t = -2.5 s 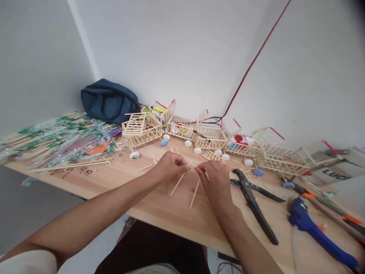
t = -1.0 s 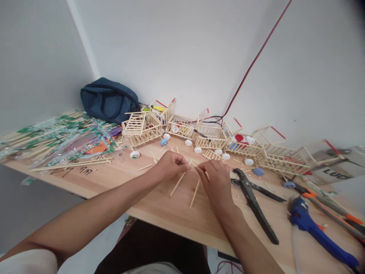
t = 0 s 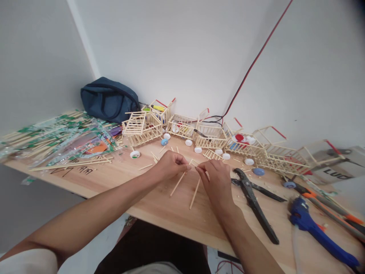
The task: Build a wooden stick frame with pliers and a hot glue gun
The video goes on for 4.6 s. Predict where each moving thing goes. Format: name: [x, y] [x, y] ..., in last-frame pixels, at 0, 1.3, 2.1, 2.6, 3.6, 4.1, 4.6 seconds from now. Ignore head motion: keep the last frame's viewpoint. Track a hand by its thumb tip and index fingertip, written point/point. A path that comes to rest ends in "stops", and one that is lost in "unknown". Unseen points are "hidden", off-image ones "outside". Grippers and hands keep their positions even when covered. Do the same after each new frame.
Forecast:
U-shaped wooden stick frame: [189, 178] [189, 179] [189, 179] [189, 179] [188, 177] [190, 169] [191, 167]
left hand: [192, 168]/[188, 171] [192, 168]/[188, 171] [192, 168]/[188, 171] [192, 168]/[188, 171] [193, 165]/[188, 170] [192, 158]/[185, 162] [193, 158]/[186, 160]
right hand: [197, 167]/[200, 171] [197, 167]/[199, 171] [197, 167]/[199, 171] [197, 167]/[199, 172] [196, 167]/[199, 169] [211, 160]/[206, 163] [198, 165]/[199, 173]

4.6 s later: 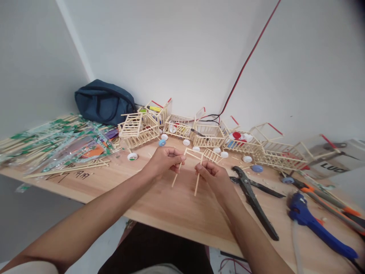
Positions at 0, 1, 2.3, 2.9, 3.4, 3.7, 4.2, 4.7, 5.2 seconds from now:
left hand: [191, 158]/[183, 160] [185, 160]/[182, 153] [180, 148]/[176, 151] [172, 137]/[166, 148] [170, 140]/[167, 146] [175, 144]/[178, 143] [192, 155]/[193, 158] stops

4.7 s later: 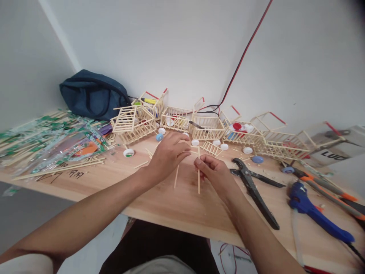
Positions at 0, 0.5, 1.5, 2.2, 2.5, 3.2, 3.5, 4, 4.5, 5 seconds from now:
left hand: [191, 152]/[191, 151] [190, 151]/[190, 152] [184, 142]/[183, 139] [190, 154]/[189, 161] [191, 155]/[190, 162] [193, 154]/[192, 161] [193, 154]/[191, 160] [194, 157]/[191, 157] [187, 149]/[188, 142] [188, 151]/[190, 152]

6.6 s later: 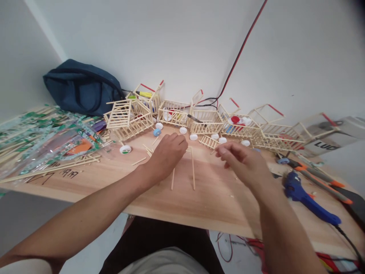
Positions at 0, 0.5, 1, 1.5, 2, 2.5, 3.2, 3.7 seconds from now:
U-shaped wooden stick frame: [183, 164] [185, 165] [185, 166] [180, 165] [178, 164] [188, 180] [193, 173] [182, 170]
blue hot glue gun: [301, 195] [301, 195] [341, 191] [224, 163] [221, 163] [232, 158] [226, 160] [236, 159]
left hand: [184, 149]/[183, 152] [186, 150]/[184, 152] [185, 150]/[184, 153] [181, 150]/[180, 154] [179, 149]/[178, 154] [188, 160]/[189, 164] [192, 156]/[192, 157] [182, 154]/[182, 155]
right hand: [220, 150]/[218, 154] [310, 202]/[311, 195] [319, 191]/[318, 194] [216, 172]/[212, 172] [215, 171]/[209, 174] [234, 162]/[223, 166] [228, 165]/[216, 168] [234, 165]/[223, 166]

